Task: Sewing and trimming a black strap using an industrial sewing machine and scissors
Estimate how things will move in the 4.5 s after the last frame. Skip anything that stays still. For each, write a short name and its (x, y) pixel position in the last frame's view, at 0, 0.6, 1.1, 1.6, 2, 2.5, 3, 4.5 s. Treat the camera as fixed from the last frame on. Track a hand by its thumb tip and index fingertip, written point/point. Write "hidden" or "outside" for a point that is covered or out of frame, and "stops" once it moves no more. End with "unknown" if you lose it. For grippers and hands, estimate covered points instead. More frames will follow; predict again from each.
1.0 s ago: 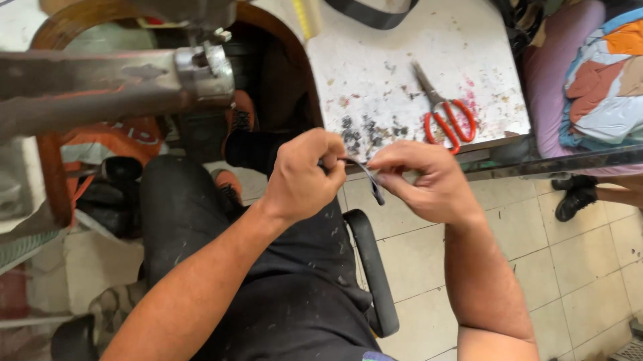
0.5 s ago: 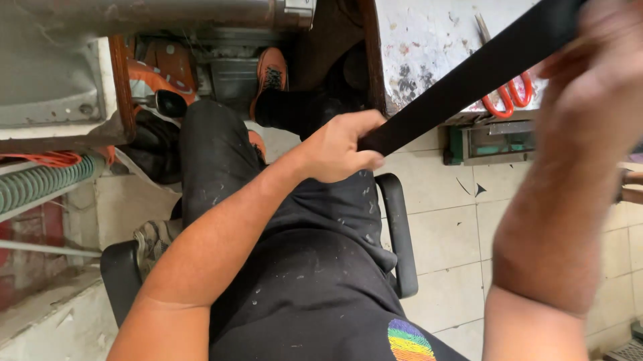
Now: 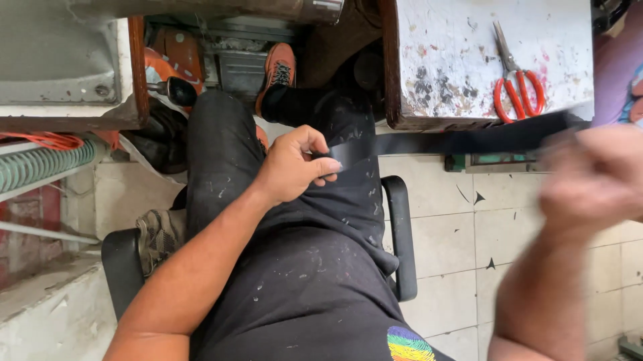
black strap: (452, 141) (448, 145) (428, 219) (364, 173) (384, 176) (377, 193) (355, 187) (385, 170)
left hand: (336, 166)/(330, 149) (306, 168)/(300, 139) (312, 149)/(317, 154) (297, 126)/(291, 113) (359, 158)/(362, 154) (366, 195)/(365, 176) (343, 172)/(347, 174) (343, 165)/(348, 154)
right hand: (512, 169)/(516, 165) (533, 156)/(546, 140) (564, 252)/(544, 265) (377, 198)/(378, 194) (388, 195)/(386, 198) (391, 200)/(391, 201) (375, 195)/(373, 197) (516, 106)/(518, 80)

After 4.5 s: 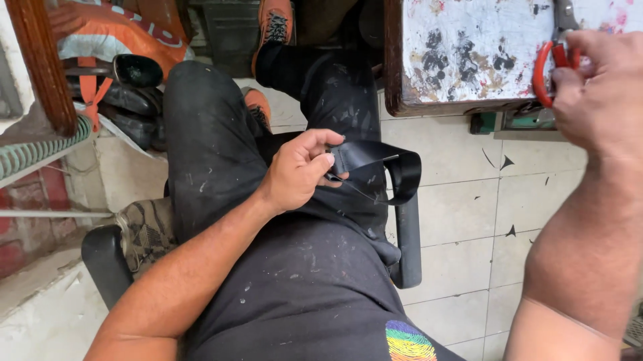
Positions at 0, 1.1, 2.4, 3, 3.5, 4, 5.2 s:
black strap: (382, 162) (383, 157) (378, 147) (380, 146) (371, 153) (348, 162) (325, 179)
red-handled scissors: (563, 44) (395, 199) (405, 206) (388, 191) (505, 79) (496, 55) (496, 55)
left hand: (331, 157)/(338, 142) (353, 165)/(351, 158) (347, 158)/(342, 152) (342, 162)/(336, 152) (338, 157)/(332, 154) (336, 157)/(330, 152) (321, 180)/(320, 154)
right hand: (561, 76)/(571, 39) (378, 220)/(397, 187) (379, 232)/(410, 196) (368, 207)/(396, 181) (474, 110)/(506, 76) (365, 162)/(356, 152) (319, 198)/(328, 177)

